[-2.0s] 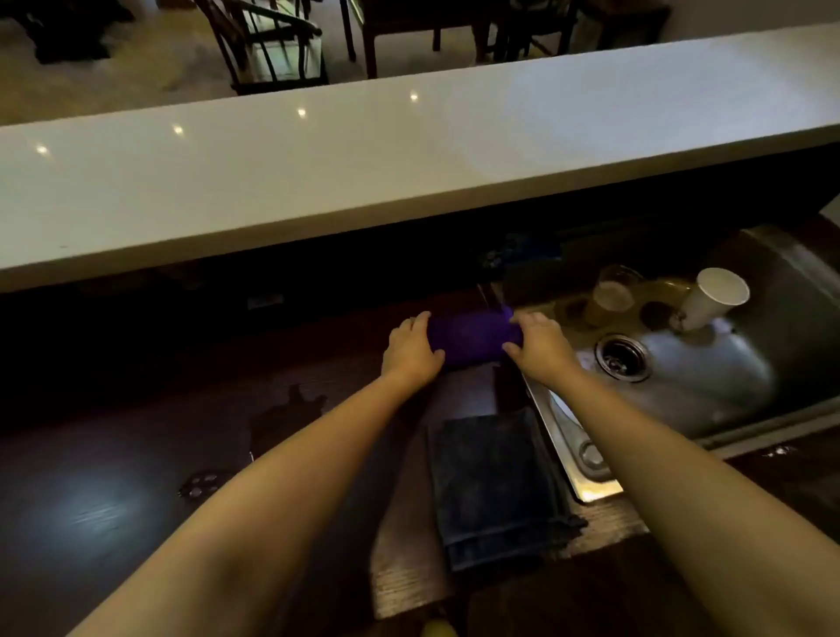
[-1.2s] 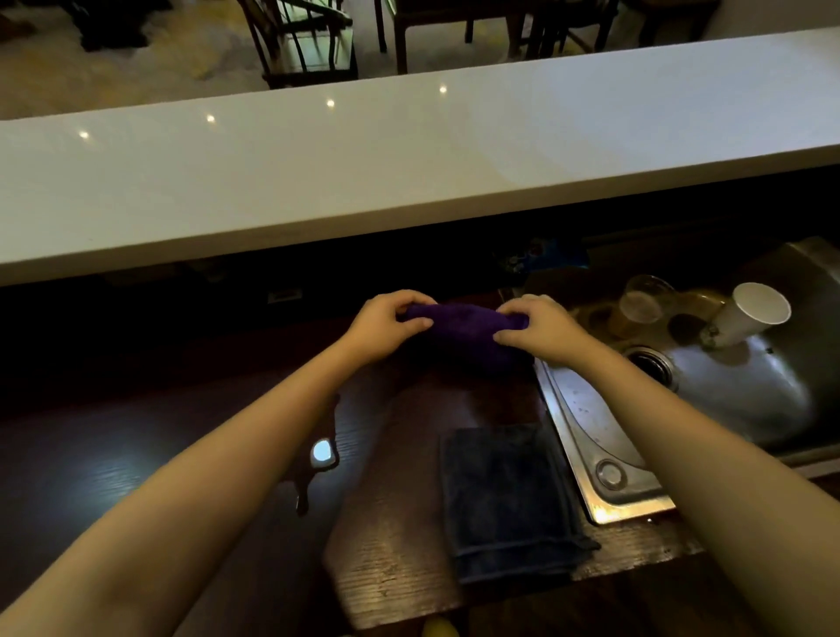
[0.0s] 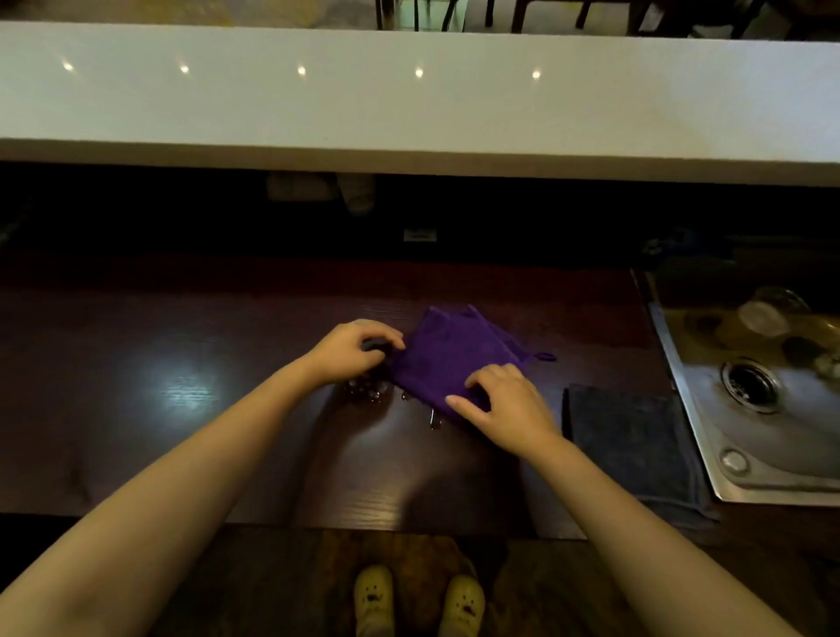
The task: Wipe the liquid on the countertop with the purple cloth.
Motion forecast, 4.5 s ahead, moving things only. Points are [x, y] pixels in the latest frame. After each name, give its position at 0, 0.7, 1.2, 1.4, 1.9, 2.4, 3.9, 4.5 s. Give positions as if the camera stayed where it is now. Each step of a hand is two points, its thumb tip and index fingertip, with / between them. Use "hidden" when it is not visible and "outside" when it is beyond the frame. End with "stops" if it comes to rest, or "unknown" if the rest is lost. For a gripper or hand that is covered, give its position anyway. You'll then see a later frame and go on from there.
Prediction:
purple cloth: [453, 357] [468, 355] [387, 364] [391, 359] [419, 335] [433, 324] [171, 351] [290, 398]
left hand: [373, 356]/[399, 348] [288, 354]/[288, 328] [287, 354]/[287, 328] [289, 356]/[287, 328] [265, 362]/[251, 328] [264, 361]/[250, 327] [130, 483]/[119, 431] [173, 504]/[163, 451]
right hand: [451, 394]/[467, 380] [436, 361]/[441, 336] [335, 376]/[346, 342] [343, 380]/[358, 337] [374, 347]/[387, 312] [383, 316]/[406, 286] [121, 371]/[124, 338] [245, 422]/[254, 380]

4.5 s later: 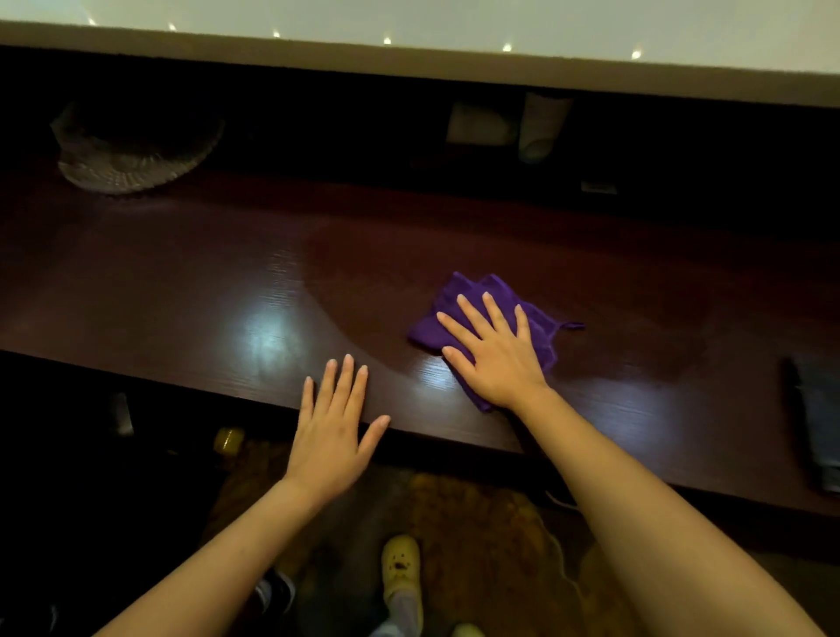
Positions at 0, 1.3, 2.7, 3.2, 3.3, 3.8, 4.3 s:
purple cloth: [486, 331] [472, 399] [353, 372] [409, 379] [409, 380] [418, 381] [551, 316]
left hand: [387, 414]/[361, 367] [348, 405]/[349, 361] [314, 372]/[307, 345] [373, 379]/[382, 348] [388, 373]/[403, 344] [421, 344]/[450, 305] [538, 260]/[544, 249]
right hand: [447, 348]/[443, 312] [417, 401]/[438, 359] [361, 400]/[358, 363] [417, 424]/[419, 384] [417, 407]/[418, 365] [440, 366]/[443, 346] [600, 293]/[578, 259]

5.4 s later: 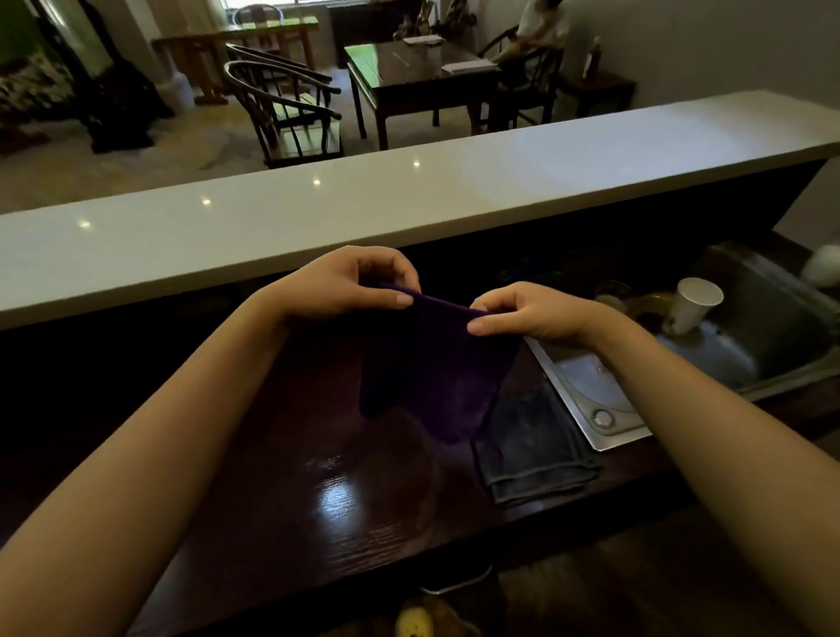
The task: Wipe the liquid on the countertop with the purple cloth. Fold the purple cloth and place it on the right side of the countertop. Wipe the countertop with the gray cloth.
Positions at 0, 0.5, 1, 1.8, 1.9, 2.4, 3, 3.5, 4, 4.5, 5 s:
purple cloth: [436, 365] [471, 316] [491, 326] [483, 348] [484, 346] [492, 341] stops
gray cloth: [533, 449] [533, 449] [533, 449] [533, 449] [533, 449] [520, 453] [522, 451] [450, 439] [405, 449] [401, 439] [391, 396]
left hand: [410, 302]/[418, 295] [427, 290]/[434, 282] [465, 343]/[465, 332] [449, 335]/[441, 324] [454, 345]/[443, 329] [494, 420]/[458, 411] [496, 422]/[472, 408] [422, 424]/[409, 399] [368, 429]/[359, 407] [285, 411]/[279, 388] [283, 421]/[274, 396]
right hand: [462, 332]/[472, 338] [497, 284]/[497, 281] [528, 325]/[526, 321] [521, 320]/[518, 309] [524, 324]/[518, 309] [519, 415]/[513, 394] [510, 419]/[507, 408] [450, 413]/[443, 407] [403, 416]/[394, 410] [354, 467]/[355, 421] [350, 405]/[352, 375]

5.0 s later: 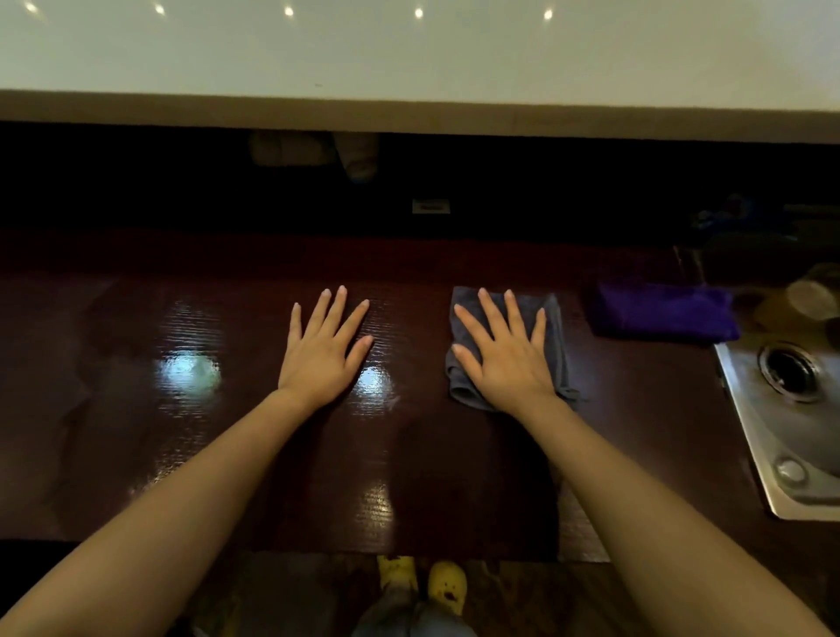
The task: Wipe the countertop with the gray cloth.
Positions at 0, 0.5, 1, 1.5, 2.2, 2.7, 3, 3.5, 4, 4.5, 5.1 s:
gray cloth: [508, 348] [502, 324] [404, 324] [300, 300] [149, 298] [96, 348] [143, 379] [275, 377] [429, 412] [473, 499] [282, 491]
left hand: [368, 338]/[361, 299] [305, 360]/[296, 317] [266, 356]/[267, 313] [136, 366]/[137, 321] [64, 433]/[58, 384] [60, 480]/[47, 428] [123, 513]/[112, 450] [195, 498]/[181, 438] [192, 503]/[180, 438] [191, 507]/[180, 435] [167, 501]/[170, 433]
right hand: [455, 345]/[461, 303] [454, 311]/[459, 277] [368, 299]/[386, 266] [273, 282]/[297, 250] [121, 292]/[141, 256] [66, 363]/[70, 323] [128, 411]/[108, 380] [260, 393]/[246, 360] [397, 407]/[389, 365] [432, 453]/[451, 407] [252, 447]/[284, 400]

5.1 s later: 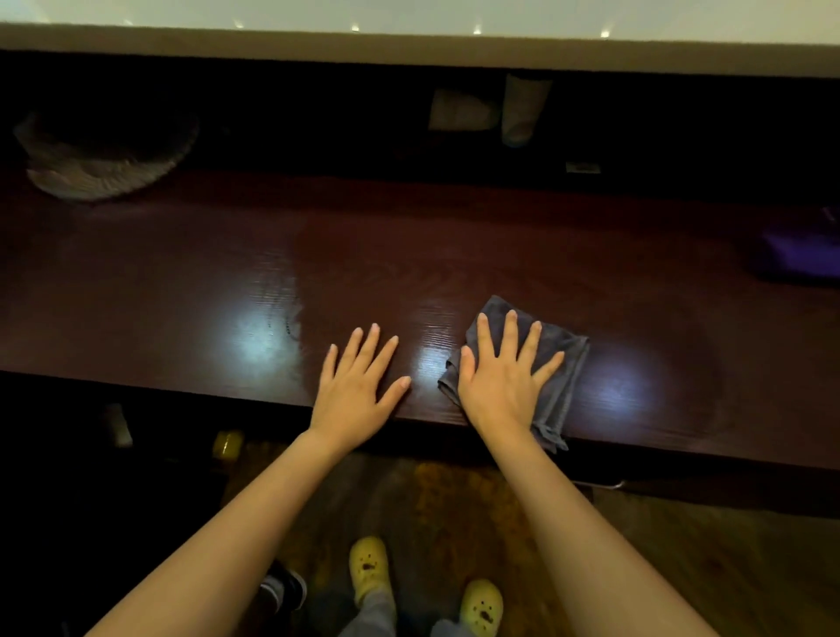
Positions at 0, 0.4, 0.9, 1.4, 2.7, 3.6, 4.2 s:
gray cloth: [517, 370] [441, 354] [343, 337] [316, 337] [531, 385] [651, 369] [676, 373]
left hand: [406, 379]/[392, 332] [329, 383]/[320, 336] [274, 379]/[262, 335] [241, 348]/[234, 325] [517, 351]/[497, 357] [631, 353]/[606, 303] [574, 332]/[558, 295]
right hand: [465, 346]/[488, 312] [390, 338]/[408, 301] [288, 336]/[293, 297] [262, 355]/[264, 320] [528, 386]/[528, 340] [672, 347]/[683, 323] [630, 375]/[635, 328]

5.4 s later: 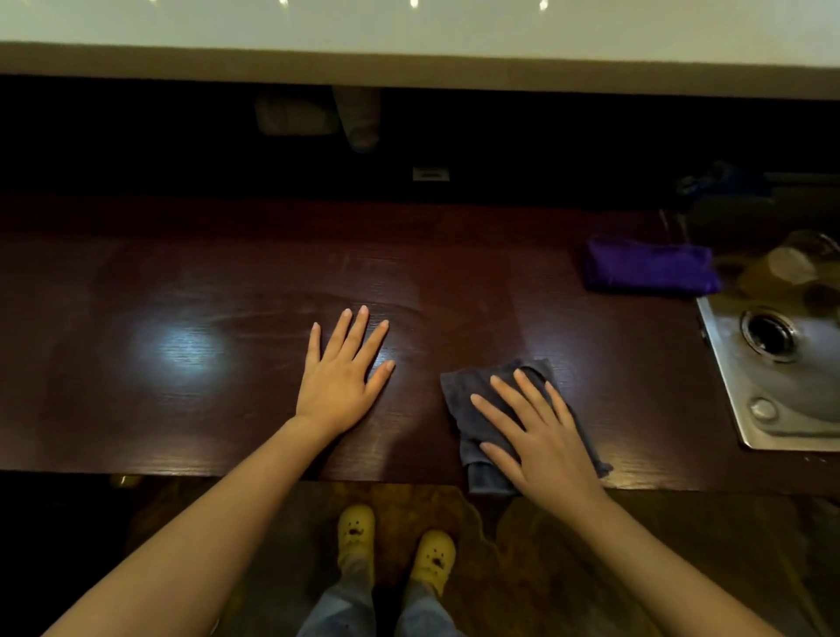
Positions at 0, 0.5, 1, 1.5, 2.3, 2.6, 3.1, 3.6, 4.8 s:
gray cloth: [517, 426] [453, 394] [386, 258] [375, 312] [314, 255] [293, 350] [193, 333] [148, 318] [381, 431]
left hand: [390, 361]/[381, 318] [354, 351]/[344, 309] [309, 354]/[297, 316] [308, 353]/[300, 313] [207, 364]/[201, 324] [202, 362]/[202, 321] [80, 389]/[82, 352] [50, 389]/[54, 355] [277, 393]/[280, 346]
right hand: [486, 440]/[479, 393] [413, 406]/[413, 363] [352, 264]/[356, 233] [343, 323]/[348, 294] [282, 257]/[289, 230] [254, 360]/[264, 326] [152, 352]/[163, 325] [101, 339]/[117, 318] [338, 423]/[368, 388]

